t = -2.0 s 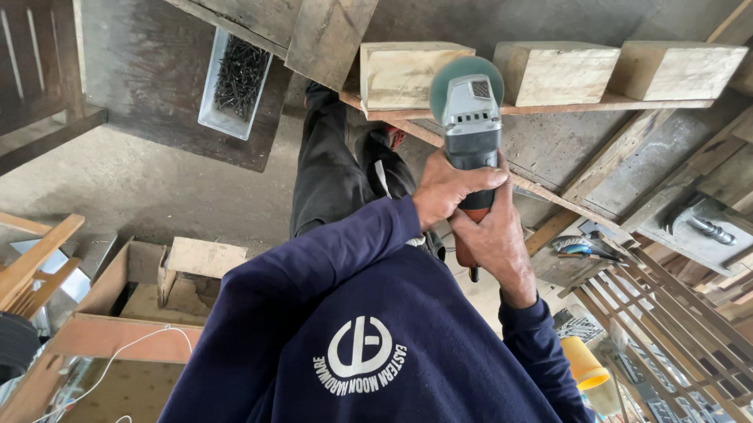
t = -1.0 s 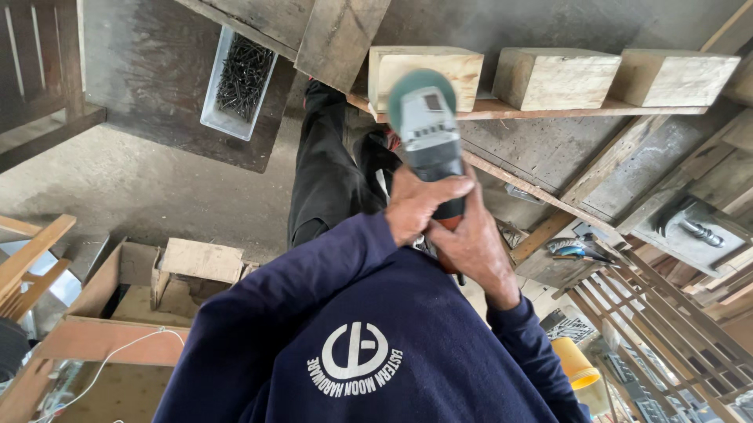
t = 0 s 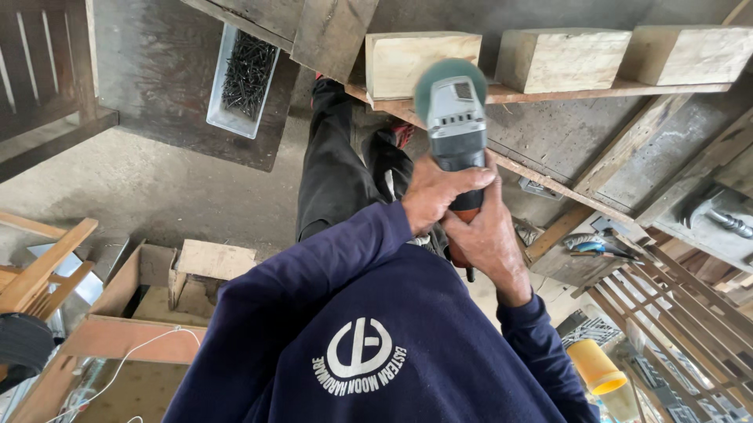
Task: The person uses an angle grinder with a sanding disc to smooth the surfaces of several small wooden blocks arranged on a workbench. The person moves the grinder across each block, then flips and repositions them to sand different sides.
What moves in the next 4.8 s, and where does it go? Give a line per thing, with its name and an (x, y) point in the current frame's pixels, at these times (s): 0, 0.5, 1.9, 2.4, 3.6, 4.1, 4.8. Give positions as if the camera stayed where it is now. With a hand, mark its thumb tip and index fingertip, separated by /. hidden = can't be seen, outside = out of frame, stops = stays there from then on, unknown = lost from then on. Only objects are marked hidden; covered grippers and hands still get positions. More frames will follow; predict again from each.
angle grinder with sanding disc: (458, 146) (489, 148) (492, 149) (478, 147) (430, 162) (427, 173) (535, 174)
left hand: (486, 177)/(481, 161) (512, 184)/(507, 168) (517, 185)/(511, 168) (511, 171)/(504, 161) (461, 189)/(457, 174) (455, 193)/(452, 180) (559, 207)/(555, 194)
right hand: (441, 209)/(491, 149) (458, 205)/(515, 155) (463, 210)/(514, 161) (459, 210)/(499, 157) (422, 226)/(463, 160) (423, 232)/(458, 166) (507, 229)/(556, 183)

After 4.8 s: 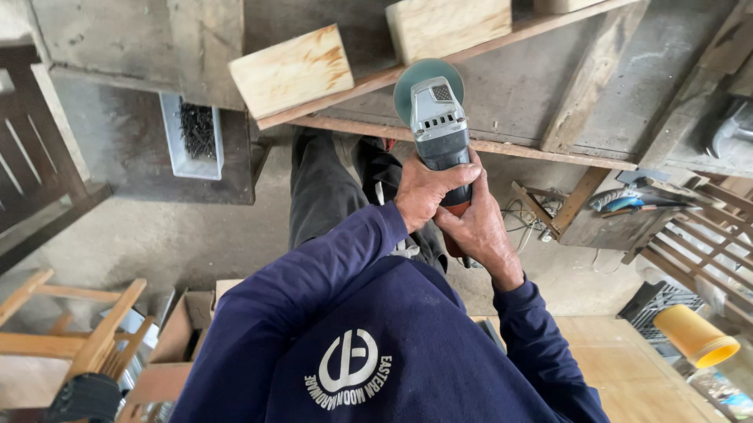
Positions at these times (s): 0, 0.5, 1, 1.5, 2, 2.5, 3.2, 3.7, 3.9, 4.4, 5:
angle grinder with sanding disc: (442, 146) (502, 131) (573, 111) (613, 168) (624, 167) (735, 129) outside (744, 92) (742, 99) (656, 108) (728, 94)
pallet plank with three wooden blocks: (453, 33) (453, 33) (453, 33) (453, 33) (453, 33) (453, 33) (490, 16) outside (439, 11) (484, 48) (472, 53)
left hand: (472, 171)/(469, 159) (529, 156)/(525, 146) (604, 143)/(590, 126) (583, 145)/(568, 126) (683, 388)/(695, 374) outside (650, 7)/outside (335, 48)/outside (365, 108)/(376, 42) (470, 119)/(419, 94) (485, 87)/(484, 10)
right hand: (433, 208)/(473, 148) (481, 188)/(528, 134) (540, 165)/(585, 123) (576, 190)/(600, 164) (587, 192)/(606, 169) (695, 160)/(705, 131) (731, 146)/(744, 114) (707, 133)/(721, 103) (701, 140)/(722, 99) (622, 155)/(641, 102) (685, 140)/(706, 102)

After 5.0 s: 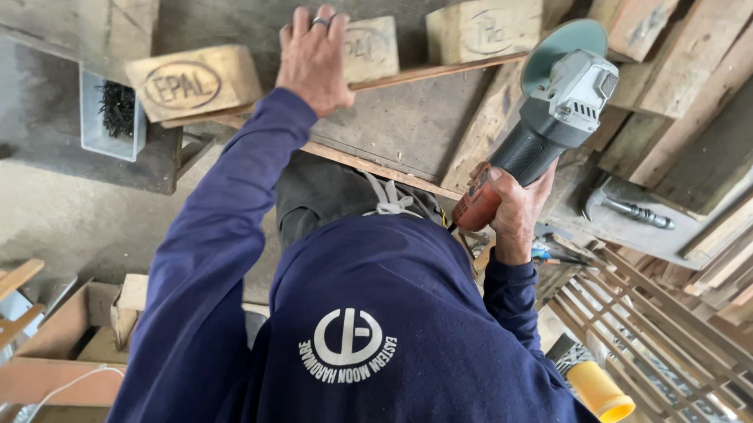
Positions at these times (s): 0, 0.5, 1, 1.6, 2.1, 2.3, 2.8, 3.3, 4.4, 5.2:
angle grinder with sanding disc: (535, 135) (538, 156) (372, 149) (349, 108) (350, 123) (353, 105) (340, 107) (341, 110) (361, 93) (370, 86)
pallet plank with three wooden blocks: (353, 61) (353, 63) (319, 58) stops
left hand: (347, 92)/(338, 13) (353, 97)/(339, 4) (355, 178)/(360, 168) (365, 135)/(374, 134) (373, 129)/(381, 125) (372, 131)/(380, 128) (361, 121)/(368, 118) (363, 123)/(369, 120) (380, 124)/(385, 122) (386, 112)/(392, 111)
right hand: (497, 172)/(524, 141) (494, 182)/(521, 158) (347, 190)/(379, 155) (329, 175)/(380, 124) (329, 167)/(382, 114) (331, 169)/(384, 121) (327, 165)/(373, 109) (325, 167)/(374, 118) (340, 159)/(383, 118) (352, 153)/(397, 101)

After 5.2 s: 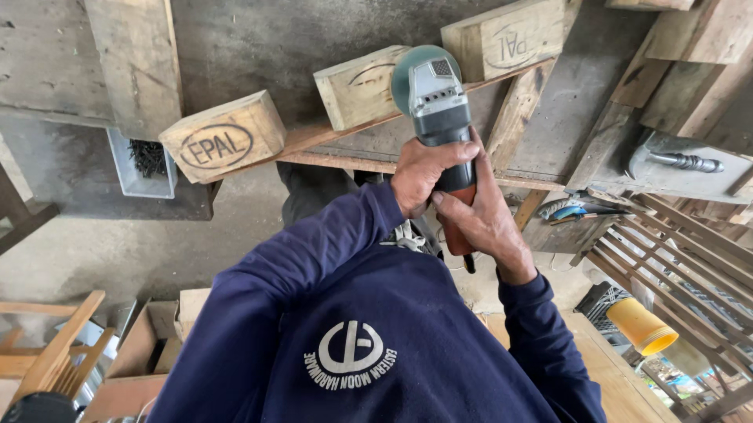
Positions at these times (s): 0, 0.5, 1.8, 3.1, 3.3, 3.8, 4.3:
angle grinder with sanding disc: (445, 129) (396, 146) (413, 169) (435, 183) (445, 156) (443, 134) (402, 163)
left hand: (468, 156)/(467, 149) (426, 165)/(429, 151) (429, 191)/(430, 176) (469, 199)/(467, 186) (470, 172)/(468, 162) (466, 169)/(465, 168) (431, 174)/(432, 159)
right hand: (438, 202)/(470, 137) (409, 209)/(438, 134) (404, 229)/(440, 161) (431, 238)/(465, 174) (439, 217)/(474, 153) (431, 212)/(453, 164) (401, 220)/(436, 149)

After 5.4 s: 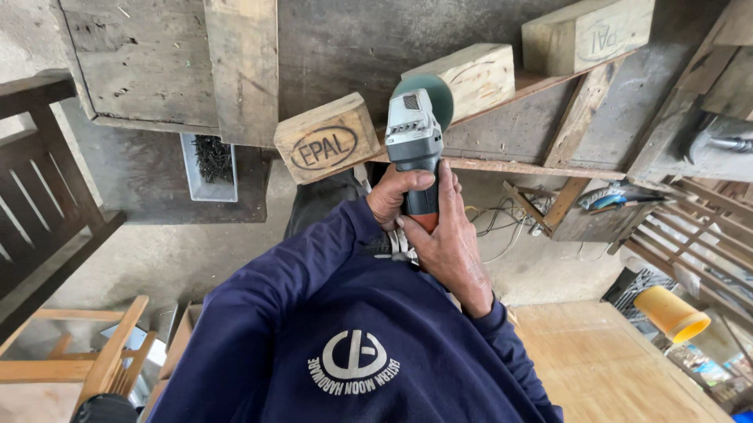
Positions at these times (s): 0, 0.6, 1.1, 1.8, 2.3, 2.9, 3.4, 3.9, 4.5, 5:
angle grinder with sanding disc: (415, 162) (462, 139) (470, 124) (468, 128) (475, 134) (478, 127) (473, 117) (480, 112) (535, 167) (547, 158)
left hand: (430, 182)/(446, 168) (480, 158)/(501, 135) (485, 124)/(518, 107) (476, 126)/(517, 95) (485, 126)/(520, 99) (488, 120)/(519, 93) (486, 106)/(519, 79) (498, 116)/(528, 97) (561, 185)/(559, 167) (571, 176)/(566, 161)
right hand: (404, 222)/(451, 165) (467, 202)/(493, 126) (497, 188)/(491, 104) (504, 191)/(479, 110) (506, 189)/(482, 109) (519, 174)/(499, 91) (510, 173)/(490, 85) (512, 181)/(503, 91) (526, 222)/(553, 161) (539, 216)/(573, 150)

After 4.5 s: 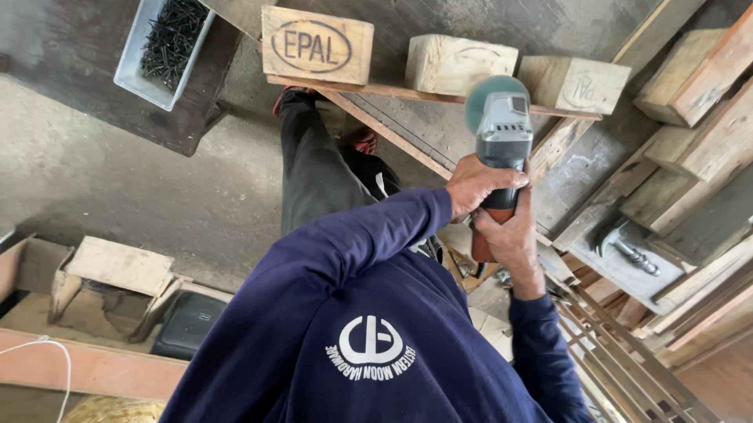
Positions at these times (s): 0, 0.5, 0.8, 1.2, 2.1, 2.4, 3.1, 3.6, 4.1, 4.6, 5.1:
angle grinder with sanding disc: (502, 156) (514, 156) (541, 162) (531, 150) (497, 104) (514, 86) (423, 116) (428, 94) (434, 101) (406, 120) (392, 115)
left hand: (521, 179)/(521, 170) (530, 180)/(527, 171) (556, 183)/(549, 178) (549, 172)/(540, 172) (530, 122)/(520, 125) (527, 112)/(523, 114) (460, 122)/(451, 122) (464, 108)/(459, 118) (469, 98)/(465, 106) (441, 132)/(432, 132) (422, 147)/(412, 145)
right hand: (475, 210)/(521, 157) (489, 210)/(538, 159) (510, 211)/(554, 170) (509, 203)/(532, 165) (471, 155)/(513, 118) (481, 145)/(532, 100) (429, 174)/(439, 132) (435, 157)/(436, 123) (441, 149)/(444, 119) (407, 179)/(410, 141) (389, 186)/(389, 151)

